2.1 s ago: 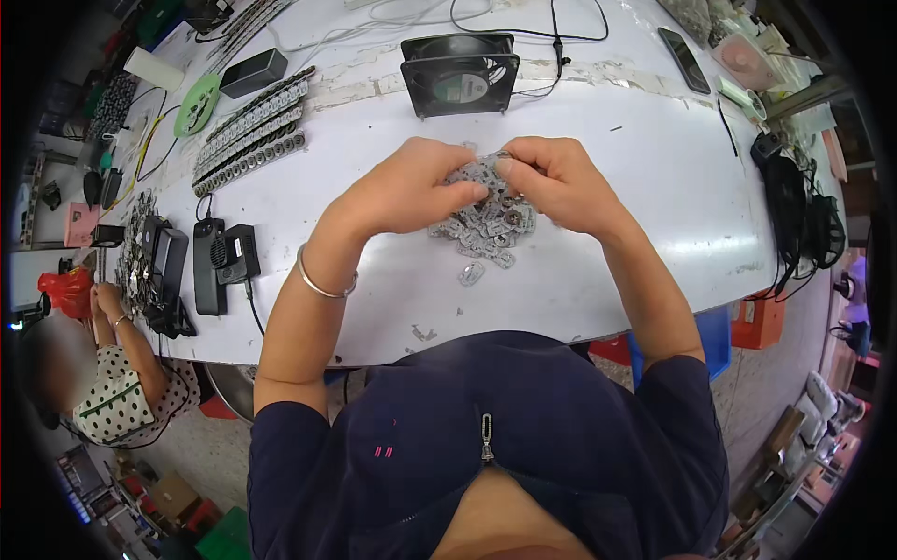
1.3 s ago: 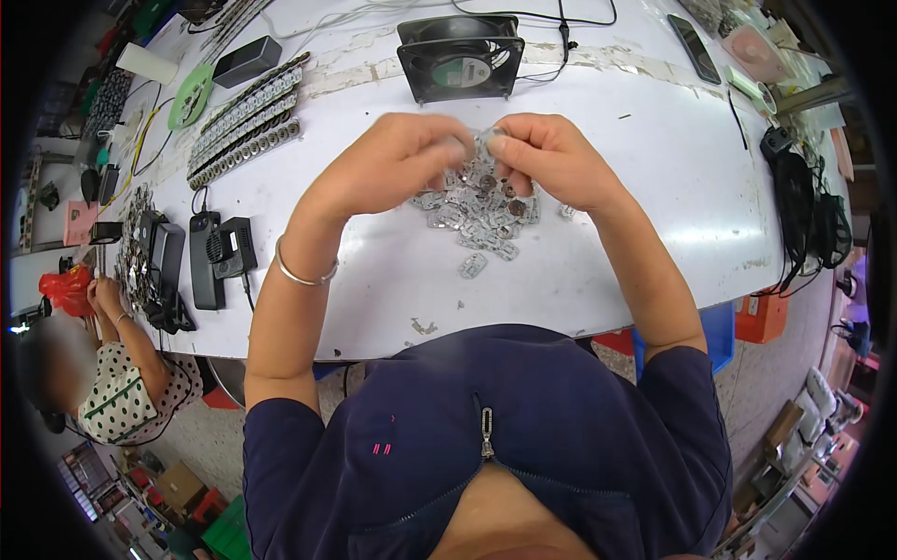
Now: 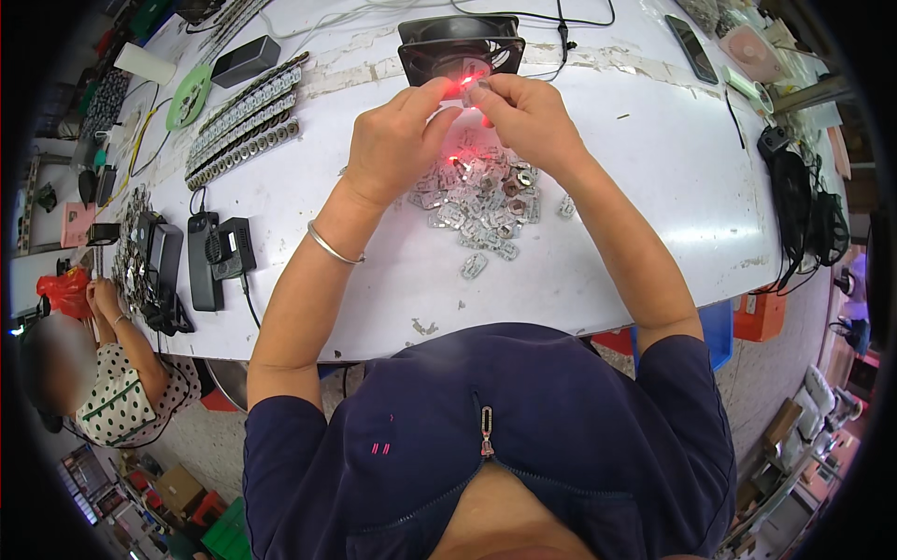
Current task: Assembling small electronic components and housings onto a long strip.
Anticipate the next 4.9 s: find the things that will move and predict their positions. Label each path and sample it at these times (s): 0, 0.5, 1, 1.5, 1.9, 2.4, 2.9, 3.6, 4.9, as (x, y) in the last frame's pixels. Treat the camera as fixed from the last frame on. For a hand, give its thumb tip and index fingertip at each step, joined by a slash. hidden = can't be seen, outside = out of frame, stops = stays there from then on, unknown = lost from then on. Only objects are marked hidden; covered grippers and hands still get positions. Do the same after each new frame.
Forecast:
strip of small circuit boards: (343, 172) (379, 164) (416, 156) (454, 150) (437, 169) (340, 170) (338, 153) (365, 201) (428, 200)
silver coin cell battery: (475, 87) (496, 139) (492, 153) (493, 133) (487, 134) (482, 120) (464, 93) (500, 171) (485, 158)
small LED circuit board: (469, 91) (483, 139) hidden hidden hidden hidden hidden hidden hidden
small LED circuit board: hidden hidden hidden (483, 141) (480, 143) (474, 125) (458, 100) (495, 170) hidden
left hand: (452, 108)/(450, 86) (474, 141)/(472, 121) (486, 194)/(507, 124) (474, 161)/(474, 144) (456, 164)/(462, 172) (454, 135)/(458, 115) (441, 112)/(447, 91) (482, 181)/(487, 165) (463, 181)/(456, 195)
right hand: (473, 92)/(478, 107) (503, 143)/(508, 164) (499, 166)/(495, 169) (494, 141)/(498, 159) (486, 140)/(485, 158) (482, 129)/(500, 149) (462, 104)/(464, 113) (501, 185)/(509, 200) (486, 155)/(484, 177)

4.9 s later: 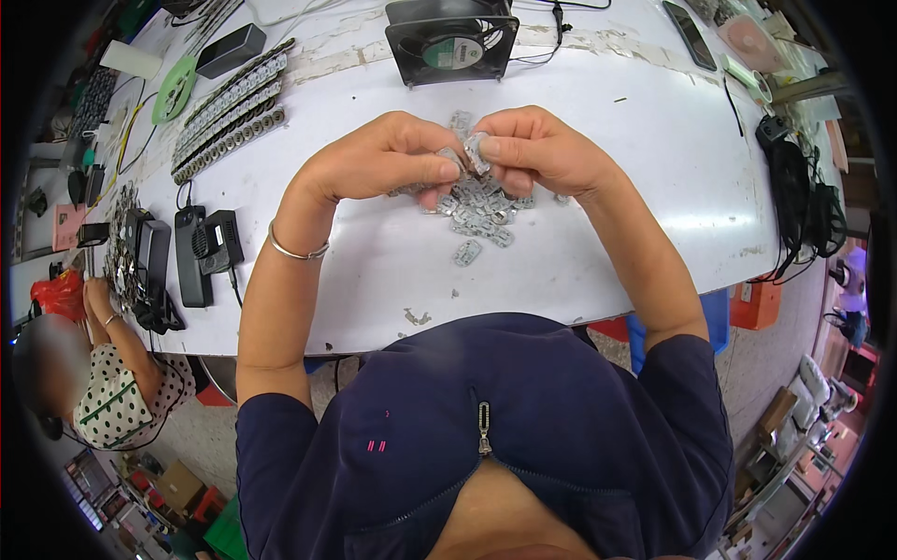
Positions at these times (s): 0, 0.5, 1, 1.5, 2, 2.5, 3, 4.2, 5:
strip of small circuit boards: (419, 186) hidden hidden hidden hidden (455, 150) (423, 167) hidden hidden
silver coin cell battery: (479, 141) (478, 104) (461, 72) (482, 104) (490, 156) (489, 136) (487, 113) (461, 65) (555, 122)
small LED circuit board: (476, 151) (472, 111) (456, 77) (473, 110) hidden hidden hidden hidden hidden
small LED circuit board: hidden hidden hidden hidden hidden (480, 143) (478, 123) (456, 74) hidden
left hand: (456, 166)/(448, 180) (450, 120)/(459, 97) (435, 90)/(438, 71) (462, 127)/(458, 110) (482, 177)/(498, 141) (469, 166)/(463, 164) (447, 131)/(455, 135) (445, 88)/(443, 67) (465, 170)/(463, 143)
right hand: (480, 138)/(478, 162) (478, 110)/(489, 133) (461, 80)/(471, 98) (479, 106)/(486, 131) (495, 168)/(493, 171) (491, 148)/(499, 162) (487, 121)/(494, 145) (460, 70)/(465, 92) (564, 125)/(556, 129)

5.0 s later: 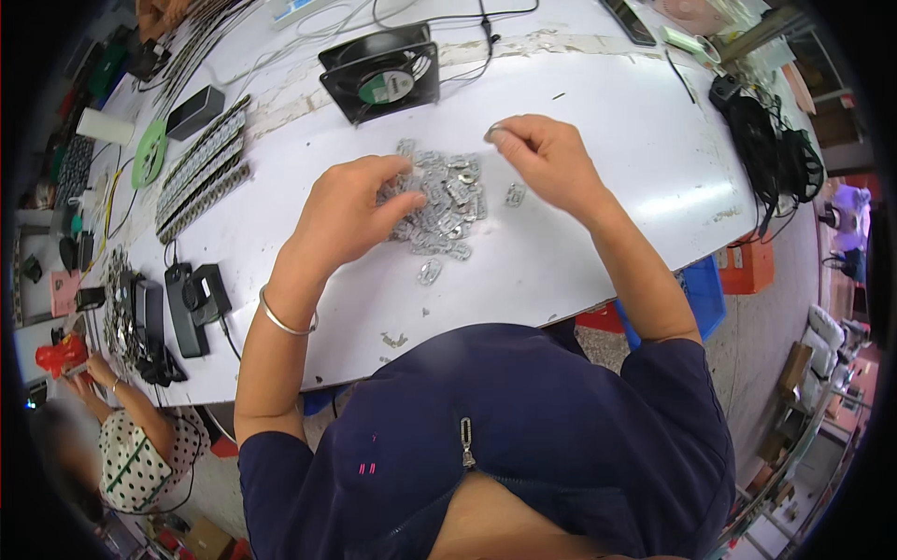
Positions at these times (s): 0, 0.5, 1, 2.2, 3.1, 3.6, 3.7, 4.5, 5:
silver coin cell battery: (493, 132) (512, 43) (490, 36) hidden (453, 177) (423, 194) (420, 193) (414, 143) (398, 129)
small LED circuit board: hidden hidden hidden hidden hidden hidden hidden (407, 151) (392, 138)
left hand: (414, 194)/(408, 169) (552, 114)/(526, 96) (547, 141)/(526, 116) (550, 145)/(532, 121) (434, 202)/(448, 127) (413, 214)/(432, 138) (416, 213)/(430, 140) (367, 168)/(373, 153) (373, 149)/(376, 125)
right hand: (501, 132)/(497, 138) (520, 37)/(508, 46) (495, 32)/(488, 43) (508, 50)/(506, 48) (460, 186)/(448, 193) (428, 202)/(438, 220) (425, 202)/(438, 219) (412, 153)/(420, 176) (402, 135)/(414, 159)

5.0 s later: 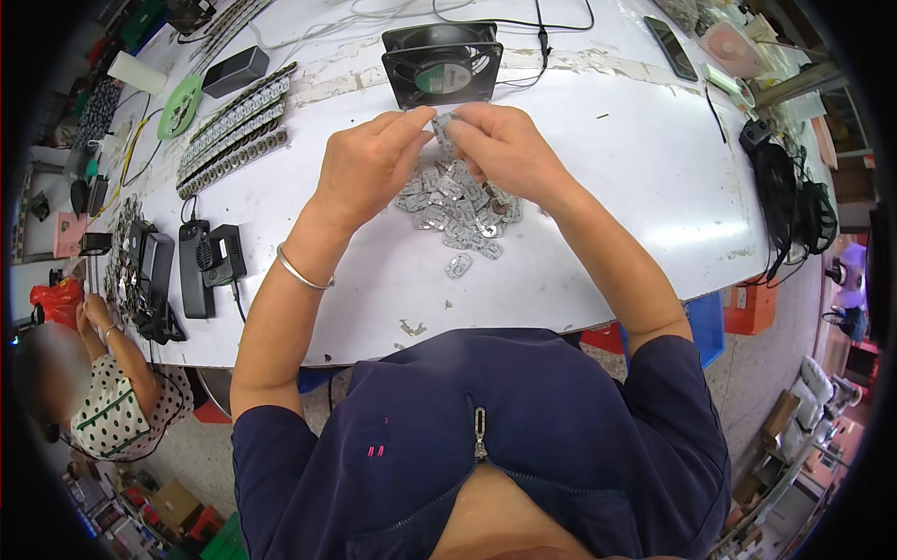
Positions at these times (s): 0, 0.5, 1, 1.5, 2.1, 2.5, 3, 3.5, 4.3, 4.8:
silver coin cell battery: (450, 120) (445, 92) (458, 95) (478, 99) (469, 112) (469, 111) (514, 144) (473, 159) (480, 130) (471, 111)
small LED circuit board: (443, 129) (439, 97) (454, 98) (473, 103) (465, 114) (465, 115) hidden hidden hidden hidden
small LED circuit board: hidden hidden hidden hidden hidden hidden hidden (467, 165) (474, 138) (464, 118)
left hand: (422, 136)/(430, 113) (426, 110)/(423, 90) (448, 114)/(444, 92) (462, 118)/(461, 100) (455, 125)/(451, 110) (456, 127)/(454, 110) (475, 175)/(485, 133) (484, 194)/(492, 142) (440, 143)/(455, 123) (447, 123)/(456, 105)
right hand: (453, 127)/(460, 152) (449, 99)/(458, 117) (463, 97)/(468, 121) (479, 103)/(479, 122) (469, 110)/(473, 127) (470, 110)/(474, 128) (516, 152)/(517, 156) (475, 169)/(478, 183) (480, 137)/(493, 158) (472, 119)/(481, 139)

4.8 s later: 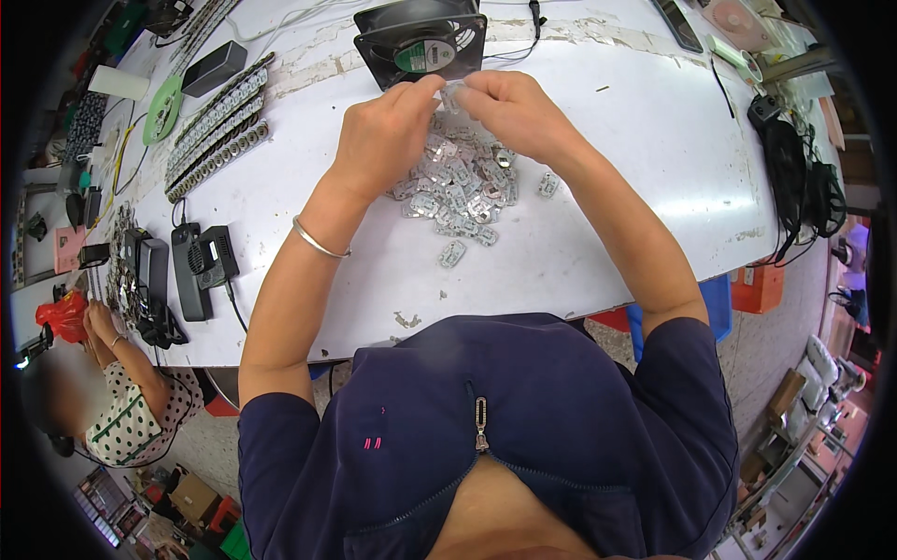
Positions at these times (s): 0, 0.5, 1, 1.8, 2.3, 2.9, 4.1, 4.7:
silver coin cell battery: (457, 88) (449, 74) (464, 86) (398, 92) (460, 131) (460, 131) (454, 98) (431, 71)
small LED circuit board: (450, 97) (443, 80) (455, 89) (391, 95) hidden hidden hidden hidden
small LED circuit board: hidden hidden hidden hidden hidden (453, 141) (447, 107) (426, 80)
left hand: (432, 103)/(441, 84) (433, 96)/(429, 75) (445, 106)/(439, 88) (385, 114)/(378, 99) (453, 169)/(462, 109) (437, 156)/(428, 170) (420, 115)/(433, 89) (413, 90)/(414, 71)
right hand: (458, 97)/(470, 118) (451, 80)/(461, 97) (457, 88)/(464, 108) (399, 90)/(411, 114) (472, 139)/(467, 143) (463, 139)/(467, 157) (455, 107)/(475, 129) (433, 79)/(443, 95)

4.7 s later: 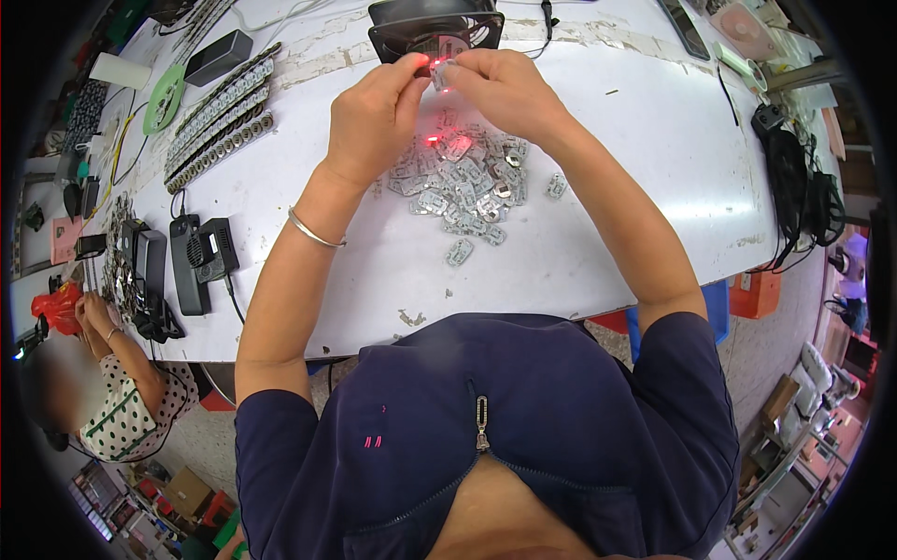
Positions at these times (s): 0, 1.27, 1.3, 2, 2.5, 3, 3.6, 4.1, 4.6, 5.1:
silver coin cell battery: (444, 67) (474, 118) (473, 119) (481, 110) (478, 97) (471, 93) (467, 66) (530, 109) (475, 115) (486, 99)
small LED circuit board: hidden (462, 125) (461, 126) (474, 121) (470, 105) (465, 101) (461, 70) hidden hidden hidden
small LED circuit board: hidden hidden hidden hidden hidden hidden hidden hidden (463, 122) (476, 107)
left hand: (426, 85)/(427, 66) (454, 140)/(480, 67) (454, 142)/(476, 74) (460, 127)/(446, 161) (434, 100)/(450, 92) (450, 110)/(457, 89) (452, 90)/(448, 67) (459, 126)/(489, 102) (437, 135)/(492, 66) (451, 115)/(463, 88)
right hand: (446, 75)/(455, 91) (477, 133)/(481, 149) (476, 132)/(480, 149) (478, 119)/(482, 141) (480, 104)/(500, 127) (477, 99)/(493, 121) (472, 70)/(485, 93) (533, 117)/(526, 116) (479, 125)/(475, 144) (483, 105)/(497, 133)

